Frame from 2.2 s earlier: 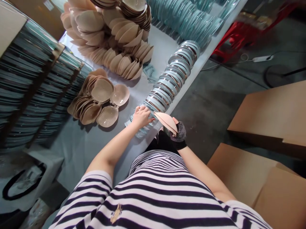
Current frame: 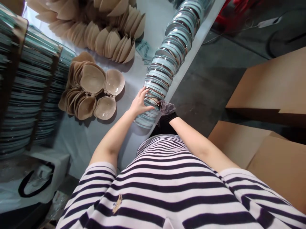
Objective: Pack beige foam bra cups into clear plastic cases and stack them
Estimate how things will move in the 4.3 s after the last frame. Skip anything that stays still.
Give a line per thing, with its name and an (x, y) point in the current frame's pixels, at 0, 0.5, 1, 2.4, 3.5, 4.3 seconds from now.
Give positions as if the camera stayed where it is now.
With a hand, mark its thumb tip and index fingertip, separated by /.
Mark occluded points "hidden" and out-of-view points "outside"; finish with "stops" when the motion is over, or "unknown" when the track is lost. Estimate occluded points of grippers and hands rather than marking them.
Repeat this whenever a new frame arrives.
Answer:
beige foam bra cups: (110, 95) (110, 95) (110, 95) (106, 88) (148, 119) (149, 115)
left hand: (152, 108)/(149, 90) (153, 108)/(149, 90) (153, 108)/(150, 99) (119, 99)/(115, 96) (155, 106)/(153, 107) (139, 99)/(141, 99)
right hand: (159, 103)/(159, 103) (158, 103)/(157, 104) (159, 102)/(159, 104) (120, 80)/(122, 83) (157, 100)/(155, 103) (147, 109)/(132, 104)

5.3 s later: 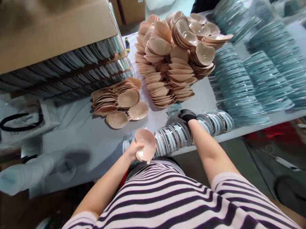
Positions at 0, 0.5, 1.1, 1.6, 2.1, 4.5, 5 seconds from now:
beige foam bra cups: (145, 145) (143, 135) (157, 146) (142, 167) (141, 162) hidden hidden
translucent printed insert sheet: hidden (143, 138) (153, 148) hidden hidden hidden hidden
stack of clear plastic cases: (136, 148) (136, 148) (138, 153) (143, 145) (144, 149) (145, 144) (145, 145)
left hand: (145, 146)/(145, 138) (137, 134)/(143, 131) (142, 151)/(144, 148) (137, 155)/(141, 152) (138, 154)/(144, 142) (147, 151)/(143, 148) (140, 137)/(140, 137)
right hand: (179, 115)/(180, 114) (147, 136)/(147, 134) (159, 159)/(160, 154) (141, 177)/(145, 169) (140, 169)/(146, 161) (147, 161)/(147, 156) (149, 153)/(150, 151)

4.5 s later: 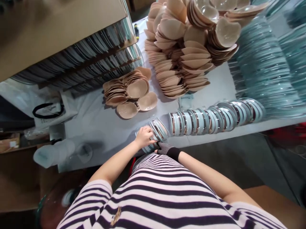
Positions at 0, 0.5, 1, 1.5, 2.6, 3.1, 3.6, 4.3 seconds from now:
beige foam bra cups: (137, 106) (137, 106) (135, 107) (134, 106) (155, 158) (149, 162) (144, 156) (153, 143)
left hand: (156, 141)/(152, 138) (149, 127)/(149, 127) (141, 114)/(142, 112) (137, 110)/(139, 108) (150, 150)/(148, 152) (154, 147)/(153, 147) (153, 136)/(154, 138) (149, 131)/(154, 131)
right hand: (155, 151)/(155, 147) (158, 143)/(159, 141) (151, 103)/(153, 100) (152, 101)/(153, 100) (150, 146)/(148, 147) unknown

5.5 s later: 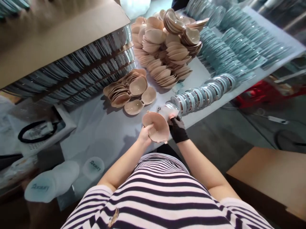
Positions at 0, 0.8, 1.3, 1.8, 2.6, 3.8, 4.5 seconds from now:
beige foam bra cups: (156, 127) (160, 123) (167, 123) (176, 126) (166, 140) (167, 134) (167, 131)
translucent printed insert sheet: (167, 113) (171, 129) (167, 134) (175, 135) hidden hidden hidden
stack of clear plastic cases: (165, 112) (165, 112) (165, 112) (165, 112) (167, 117) stops
left hand: (153, 124)/(151, 120) (165, 127)/(162, 120) (164, 122)/(161, 121) (173, 130)/(173, 124) (161, 129)/(160, 130) (164, 132)/(162, 129) (164, 132)/(162, 129)
right hand: (170, 114)/(166, 115) (173, 129)/(177, 119) (172, 129)/(174, 124) unknown

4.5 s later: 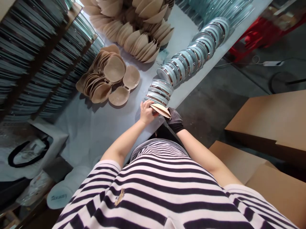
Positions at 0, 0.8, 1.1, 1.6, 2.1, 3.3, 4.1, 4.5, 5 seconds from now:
small stack of clear plastic cases: (169, 73) (169, 73) (169, 73) (169, 73) (169, 73) (169, 73) (169, 73) (169, 73) (172, 62)
left hand: (158, 113)/(155, 110) (153, 107)/(150, 98) (151, 107)/(151, 98) (152, 106)/(151, 97) (151, 105)/(151, 97) (162, 113)/(161, 112) (160, 111)/(161, 101) (162, 113)/(162, 101) (160, 113)/(160, 99)
right hand: (163, 114)/(164, 111) (163, 115)/(165, 111) (166, 115)/(165, 112) (164, 110)/(163, 109) (165, 113)/(164, 111) (165, 111)/(164, 113) (165, 115)/(167, 112) (170, 110)/(169, 106) (175, 75)/(175, 69)

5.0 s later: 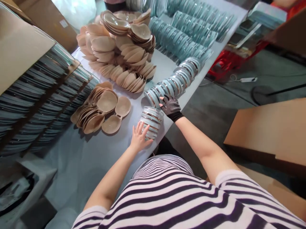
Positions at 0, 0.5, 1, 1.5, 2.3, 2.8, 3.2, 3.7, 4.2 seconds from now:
stack of clear plastic cases: (150, 123) (146, 126) (152, 123) (155, 131) (155, 133) (155, 135) (153, 134) (154, 129) (158, 132)
small stack of clear plastic cases: (154, 97) (158, 103) (154, 101) (155, 103) (155, 105) (157, 111) (153, 110) (149, 109) (151, 112)
few clear plastic cases: (168, 88) (168, 88) (168, 88) (168, 88) (168, 88) (164, 90) (161, 91) (164, 94) (164, 94)
left hand: (151, 139)/(149, 126) (148, 141)/(146, 130) (156, 135)/(152, 125) (156, 103)/(149, 95) (159, 107)/(153, 98) (158, 110)/(153, 101) (153, 110)/(146, 102) (149, 132)/(141, 126) (148, 98)/(148, 98)
right hand: (160, 105)/(160, 99) (154, 104)/(152, 101) (150, 97)/(149, 95) (153, 96)/(151, 95) (155, 94)/(154, 90) unknown

